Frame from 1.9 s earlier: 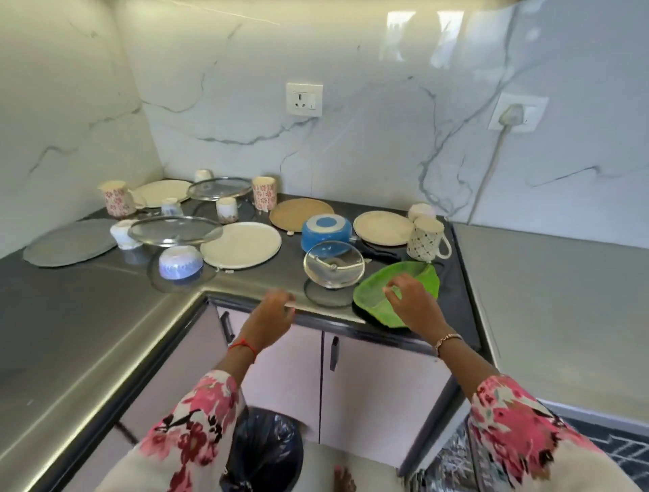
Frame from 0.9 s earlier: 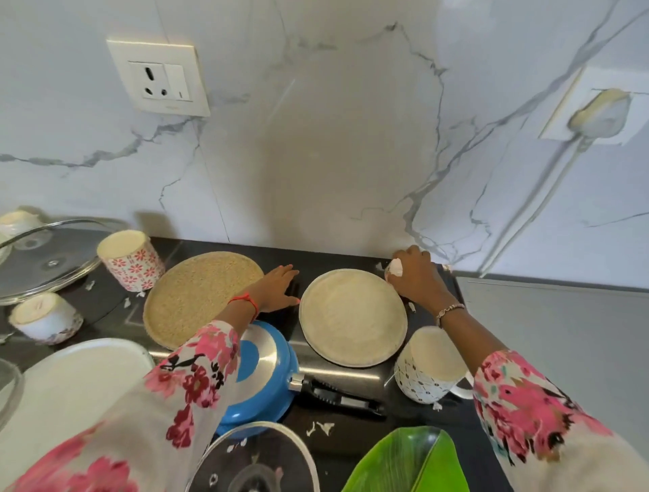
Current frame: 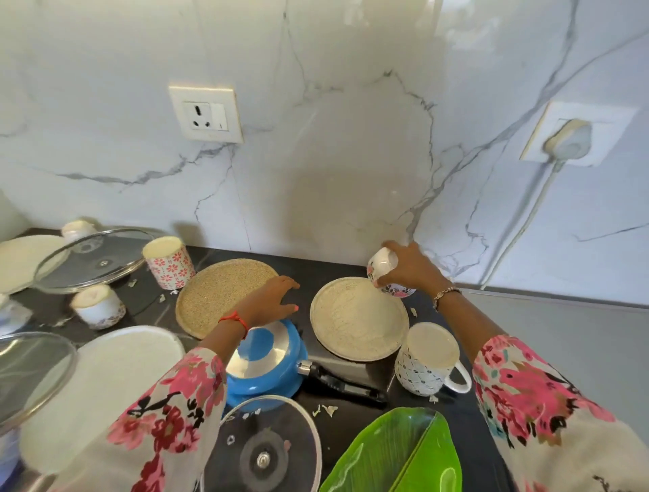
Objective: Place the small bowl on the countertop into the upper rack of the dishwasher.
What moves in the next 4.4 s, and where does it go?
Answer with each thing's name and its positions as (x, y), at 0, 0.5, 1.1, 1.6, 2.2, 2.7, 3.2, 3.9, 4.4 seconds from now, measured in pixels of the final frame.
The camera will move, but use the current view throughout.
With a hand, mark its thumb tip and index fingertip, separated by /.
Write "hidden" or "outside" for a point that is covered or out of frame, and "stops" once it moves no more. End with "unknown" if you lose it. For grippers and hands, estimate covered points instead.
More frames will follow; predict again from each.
white bowl with red floral pattern: (389, 272) (355, 462) hidden hidden hidden outside outside hidden hidden
left hand: (298, 303)/(299, 280) outside/(225, 475) unknown
right hand: (373, 285)/(383, 245) outside/(340, 401) unknown

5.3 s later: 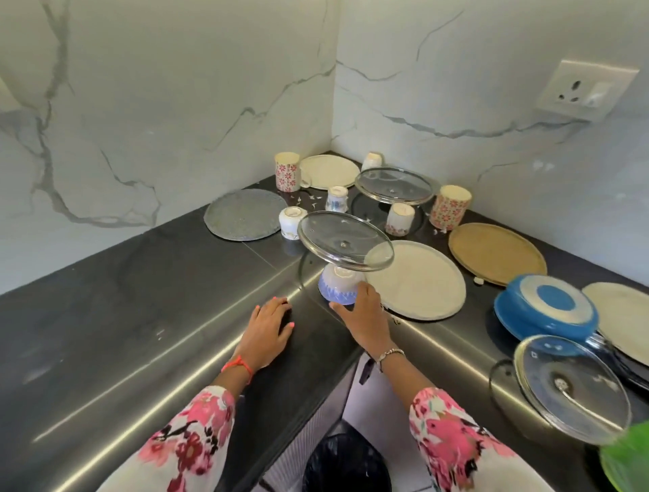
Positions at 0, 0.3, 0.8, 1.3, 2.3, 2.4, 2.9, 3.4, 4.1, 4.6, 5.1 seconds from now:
white bowl with blue pattern: (341, 284) (336, 280) (337, 313) (372, 439) hidden hidden hidden outside hidden hidden hidden
left hand: (295, 322)/(290, 306) (293, 318)/(289, 295) (293, 323)/(288, 300) (312, 452)/(299, 406) unknown
right hand: (330, 302)/(358, 279) (321, 292)/(361, 269) (320, 330)/(362, 291) (354, 450)/(388, 375) unknown

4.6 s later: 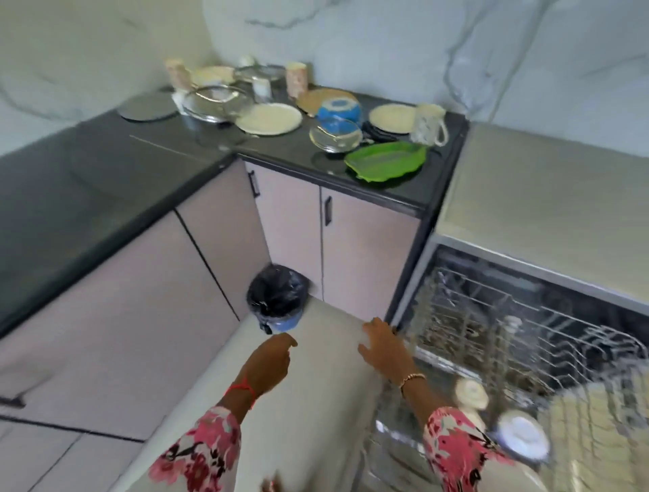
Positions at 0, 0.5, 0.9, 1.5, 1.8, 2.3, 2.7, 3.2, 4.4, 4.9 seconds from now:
small white cup with brown floral pattern: (262, 89) (262, 89) (262, 89) (262, 89) (262, 92) (264, 97) (264, 92) (265, 92) (286, 200) (318, 367)
small white teacup: (182, 101) (182, 101) (182, 101) (182, 101) (182, 101) (182, 101) (182, 101) (194, 106) (209, 197) (269, 352)
left hand: (284, 349)/(294, 339) (191, 249)/(203, 243) (192, 171)/(202, 173) (189, 134)/(190, 133) (188, 127)/(191, 125) (190, 127)/(191, 126) (188, 111)/(183, 97) (193, 116)/(198, 97) (218, 208)/(202, 184) (275, 376)/(271, 330)
right hand: (358, 342)/(364, 329) (261, 241)/(267, 232) (257, 150)/(261, 149) (256, 102)/(262, 99) (258, 92)/(266, 83) (258, 95)/(263, 85) (257, 90)/(264, 78) (259, 91)/(266, 80) (282, 205)/(286, 184) (312, 381)/(321, 346)

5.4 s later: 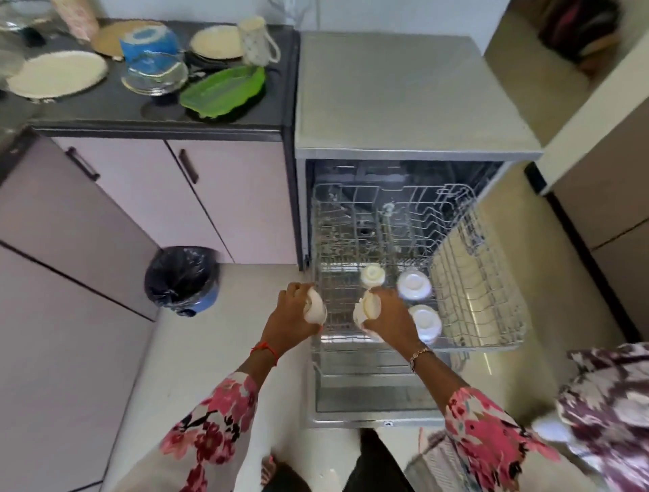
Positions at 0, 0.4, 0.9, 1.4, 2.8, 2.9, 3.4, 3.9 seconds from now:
small white cup with brown floral pattern: (367, 312) (398, 252) (370, 243) (366, 251) stops
small white teacup: (314, 307) (347, 258) (348, 249) (346, 249) (371, 217) (369, 219) (365, 223) (365, 227)
left hand: (323, 326)/(313, 284) (350, 276)/(339, 243) (351, 267)/(344, 238) (349, 268)/(343, 240) (317, 236)/(302, 212) (317, 244)/(304, 224) (314, 255)/(310, 234) (315, 253)/(310, 234)
right hand: (361, 324)/(371, 292) (397, 262)/(398, 239) (368, 252)/(370, 231) (367, 258)/(366, 238) (370, 233)/(372, 210) (368, 235)/(371, 212) (361, 239)/(367, 216) (359, 243)/(371, 221)

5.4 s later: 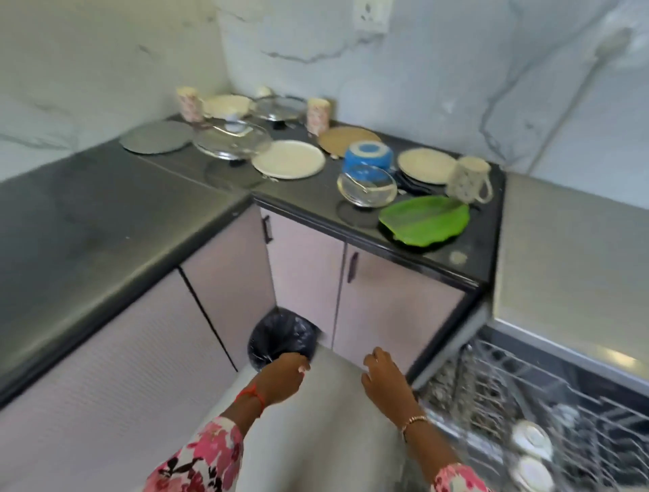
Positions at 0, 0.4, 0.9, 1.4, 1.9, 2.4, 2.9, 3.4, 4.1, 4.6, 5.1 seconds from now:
small white cup with blue flowers: (234, 124) (234, 124) (234, 124) (234, 124) (240, 124) (231, 117) (226, 115) (226, 90) (246, 175) (246, 323) (304, 457)
small white cup with dark floral pattern: (265, 94) (265, 94) (265, 94) (265, 94) (265, 94) (263, 93) (267, 105) (261, 84) (278, 181) (298, 333) outside
left hand: (299, 369)/(307, 366) (215, 259)/(226, 257) (199, 175)/(207, 176) (197, 121)/(198, 119) (242, 129)/(245, 114) (236, 118)/(237, 108) (231, 115)/(232, 105) (233, 91)/(228, 78) (255, 177)/(249, 163) (251, 329)/(254, 302) (311, 482)/(309, 438)
right hand: (369, 398)/(368, 385) (273, 260)/(275, 259) (265, 126)/(267, 130) (268, 110)/(270, 114) (262, 102)/(264, 106) (263, 87)/(265, 84) (259, 100)/(262, 94) (251, 79)/(253, 68) (268, 174)/(272, 161) (288, 332)/(294, 311) outside

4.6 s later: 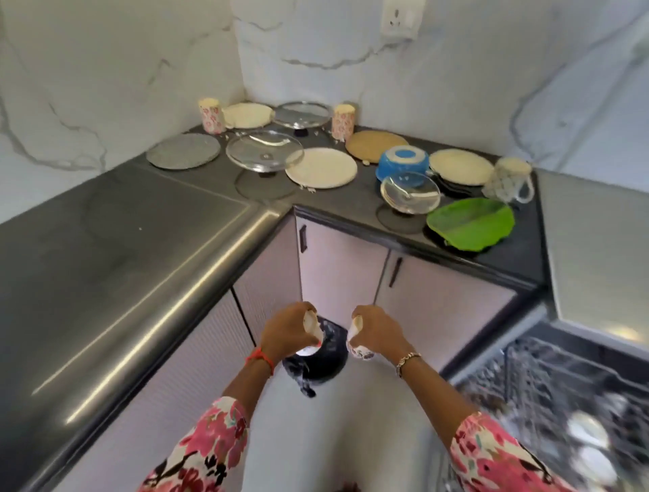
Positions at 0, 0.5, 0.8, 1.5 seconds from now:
small white cup with blue flowers: (310, 334) (390, 466) outside outside
small white cup with dark floral pattern: (358, 339) outside outside outside
left hand: (319, 340)/(315, 312) (400, 487)/(388, 443) outside outside
right hand: (354, 340)/(354, 318) outside/(504, 491) outside outside

